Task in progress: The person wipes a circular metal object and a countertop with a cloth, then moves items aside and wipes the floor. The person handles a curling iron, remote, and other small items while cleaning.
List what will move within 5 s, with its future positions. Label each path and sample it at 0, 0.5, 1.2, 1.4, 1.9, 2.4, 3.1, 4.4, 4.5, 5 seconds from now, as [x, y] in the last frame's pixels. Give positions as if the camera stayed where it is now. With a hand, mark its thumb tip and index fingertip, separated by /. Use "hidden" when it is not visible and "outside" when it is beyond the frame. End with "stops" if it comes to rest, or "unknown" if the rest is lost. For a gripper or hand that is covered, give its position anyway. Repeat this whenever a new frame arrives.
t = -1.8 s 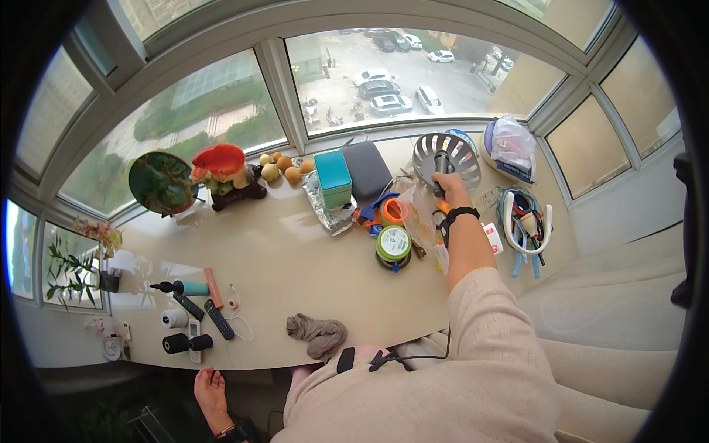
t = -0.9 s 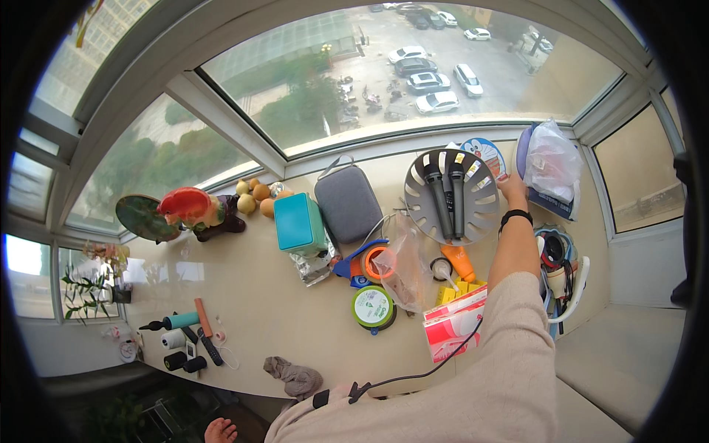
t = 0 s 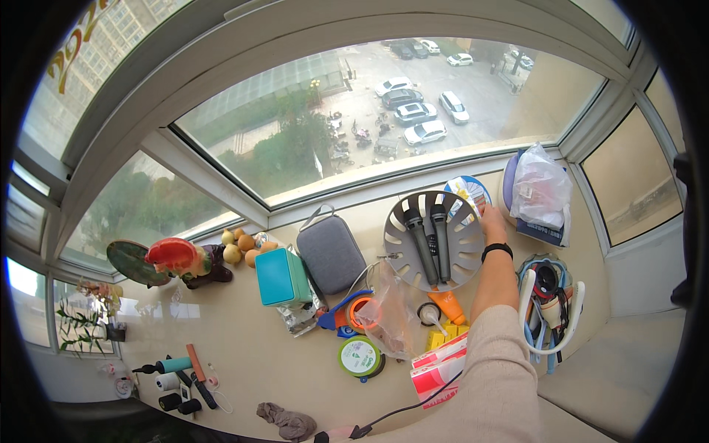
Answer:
white and yellow flat packet: [468, 195] [471, 194] [413, 268] stops
small metal clip: [389, 257] [389, 257] [389, 257] [389, 257] [396, 247] [403, 236] hidden hidden hidden hidden
blue Doraemon hand fan: [471, 192] [471, 192] [471, 192] [471, 192] [471, 192] [471, 192] [473, 203] [545, 285] [544, 285] [540, 298]
left hand: outside [217, 440]/[220, 437] outside outside outside outside outside outside outside [210, 422]/[210, 417]
right hand: [480, 214]/[485, 210] [480, 210]/[488, 207] [492, 242]/[497, 236] [480, 194]/[482, 189] [382, 246]/[382, 248] [404, 224]/[409, 224] [493, 231]/[499, 233] [532, 328]/[547, 316] [527, 325]/[539, 310] [418, 402]/[418, 386]

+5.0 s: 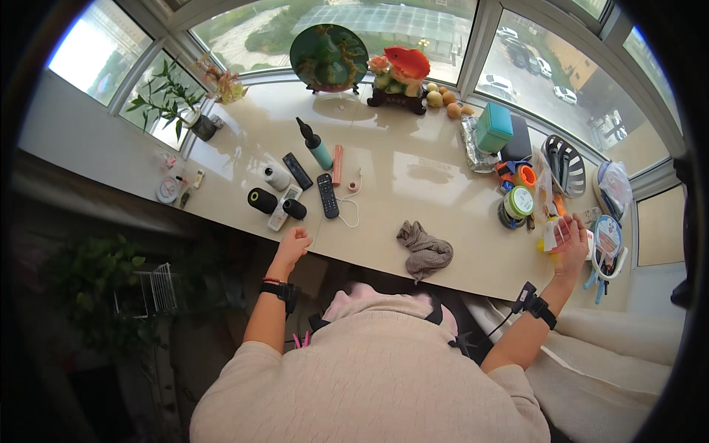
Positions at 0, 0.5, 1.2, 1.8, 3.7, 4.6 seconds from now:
black remote with colored buttons: [328, 196] [331, 196] [328, 195] [328, 195] [542, 140] [573, 179]
slim black remote: [297, 171] [297, 171] [311, 166] [311, 177] [448, 170] [500, 97]
left hand: [309, 236]/[307, 233] [333, 199]/[319, 186] [303, 177]/[302, 169] [317, 167]/[316, 172] [430, 184]/[433, 177] [468, 95]/[477, 93]
right hand: [575, 223]/[574, 214] [494, 296]/[496, 290] [448, 350]/[453, 347] [447, 344]/[454, 340] [554, 145]/[546, 142] [522, 132]/[503, 107]

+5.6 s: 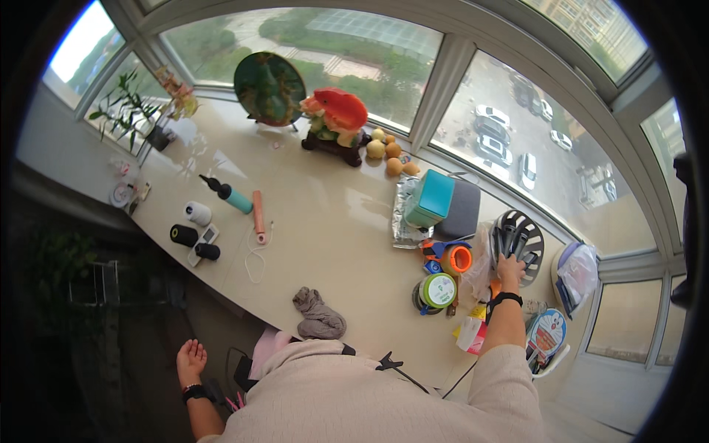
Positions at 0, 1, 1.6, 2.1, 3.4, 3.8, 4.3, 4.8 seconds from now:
black thread spool: [208, 251] [238, 265] [321, 289] [489, 287] hidden hidden [502, 239] [502, 239]
black thread spool with yellow core: [184, 235] [184, 235] [195, 234] [196, 250] [516, 258] [518, 250] stops
white thread spool: [197, 213] [197, 213] [197, 213] [197, 213] [197, 213] [197, 213] [195, 209] [273, 325]
left hand: [187, 339]/[189, 339] [239, 273]/[238, 256] [196, 240]/[184, 229] [197, 253]/[195, 242] [278, 274]/[279, 269] [205, 228]/[185, 224] [204, 204]/[200, 198] [265, 325]/[290, 297]
right hand: [500, 256]/[511, 257] [265, 299]/[277, 264] [302, 296]/[324, 280] [475, 286]/[487, 287] [515, 257]/[521, 257] [452, 279]/[453, 266] [361, 354]/[376, 347] [261, 334]/[302, 302]

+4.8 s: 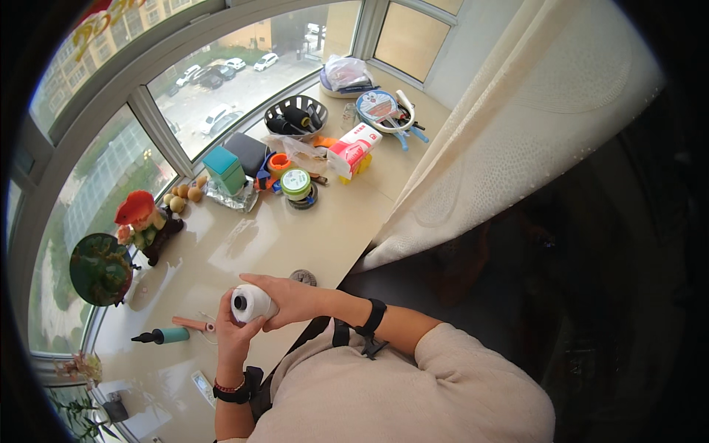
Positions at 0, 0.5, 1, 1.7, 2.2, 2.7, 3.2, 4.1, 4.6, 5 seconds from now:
white thread spool: [253, 303] [312, 123] [321, 114] stops
salmon pink stick-shaped case: [188, 323] [188, 323] [188, 323] [189, 323] [231, 288] [267, 265] [333, 261] [336, 293] [357, 270] [334, 298]
white charging cable: [226, 340] [226, 340] [226, 340] [226, 340] [226, 340] [226, 340] [236, 345] [253, 288] [321, 289] [282, 287]
left hand: [261, 320]/[240, 287] [221, 343]/[219, 336] [281, 406]/[283, 404] [200, 325]/[200, 332] [250, 298]/[243, 294] [239, 307]/[226, 302] [217, 330]/[208, 331] [228, 267]/[226, 263] [294, 283]/[296, 286] [291, 273]/[291, 267]
right hand: [268, 327]/[246, 278] [305, 118]/[308, 121] [322, 113]/[326, 108] [288, 151]/[279, 152] [254, 269]/[243, 257] [271, 250]/[267, 255] [323, 256]/[325, 260] [319, 291]/[311, 282] [344, 254]/[340, 258] [320, 294]/[313, 283]

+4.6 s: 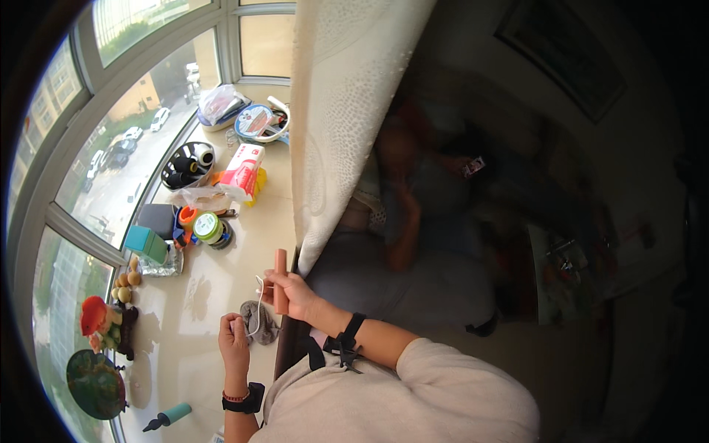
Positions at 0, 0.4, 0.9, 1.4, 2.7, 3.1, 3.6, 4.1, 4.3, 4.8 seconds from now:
salmon pink stick-shaped case: [280, 281] [273, 315] [262, 301] [265, 309] [254, 299] [260, 289] [250, 301] [262, 287] [250, 298] [237, 231]
white charging cable: [258, 312] [223, 327] [260, 331] [228, 333] [245, 326] [240, 321] [243, 317] [252, 311] [243, 326] [219, 243]
left hand: [238, 318]/[242, 320] [225, 311]/[224, 306] [246, 352]/[235, 317] [220, 316]/[219, 306] [244, 336]/[248, 341] [243, 320]/[242, 314] [255, 326]/[253, 318] [215, 327]/[210, 317] [226, 328]/[223, 318] [209, 340]/[201, 329]
right hand: [267, 272]/[266, 277] [262, 318]/[256, 310] [265, 322]/[269, 310] [259, 325]/[265, 322] [247, 320]/[253, 324] [243, 301]/[246, 302] [246, 318]/[248, 310] [252, 307]/[249, 297] [249, 323]/[243, 313] [223, 239]/[223, 236]

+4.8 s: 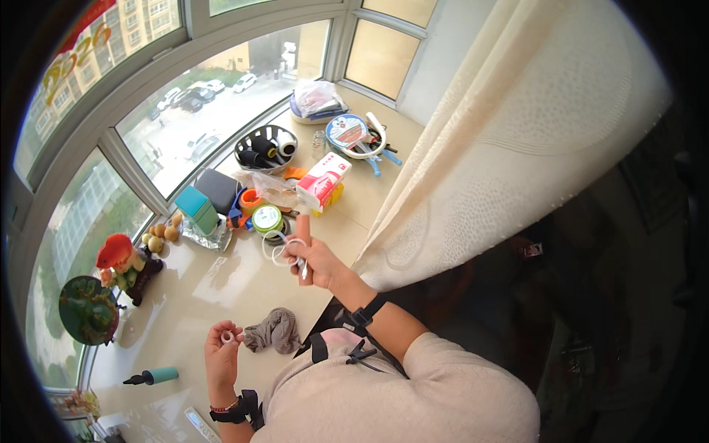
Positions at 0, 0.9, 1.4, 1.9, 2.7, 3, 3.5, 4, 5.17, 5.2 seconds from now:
salmon pink stick-shaped case: [304, 246] [277, 167] stops
white charging cable: [282, 253] [270, 170] [267, 134] hidden hidden hidden hidden hidden hidden hidden
small pink tape roll: [227, 337] [211, 290] [203, 256] [264, 167] hidden hidden hidden hidden hidden hidden
teal hand pump with black nozzle: [154, 377] [154, 377] [154, 377] [154, 377] [154, 375] [153, 375] [190, 363] [201, 358] [189, 350] [190, 350]
gray-brown cleaning cloth: [274, 332] [274, 332] [274, 332] [274, 332] [271, 337] [267, 330] [164, 341] [182, 325] [172, 323] [174, 321]
left hand: [232, 335]/[228, 321] [224, 394]/[225, 393] [208, 260]/[172, 240] [247, 377]/[235, 375] [161, 366]/[152, 375] [153, 364]/[156, 362] [222, 361]/[210, 349] [228, 355]/[219, 340] [215, 342]/[184, 338] [220, 344]/[190, 336]
right hand: [286, 247]/[285, 242] [271, 169]/[269, 161] [208, 244]/[190, 260] [259, 164]/[260, 167] [291, 336]/[265, 330] [274, 332]/[259, 323] [162, 334]/[149, 313] [188, 321]/[177, 300] [183, 330]/[174, 300] [184, 330]/[174, 297]

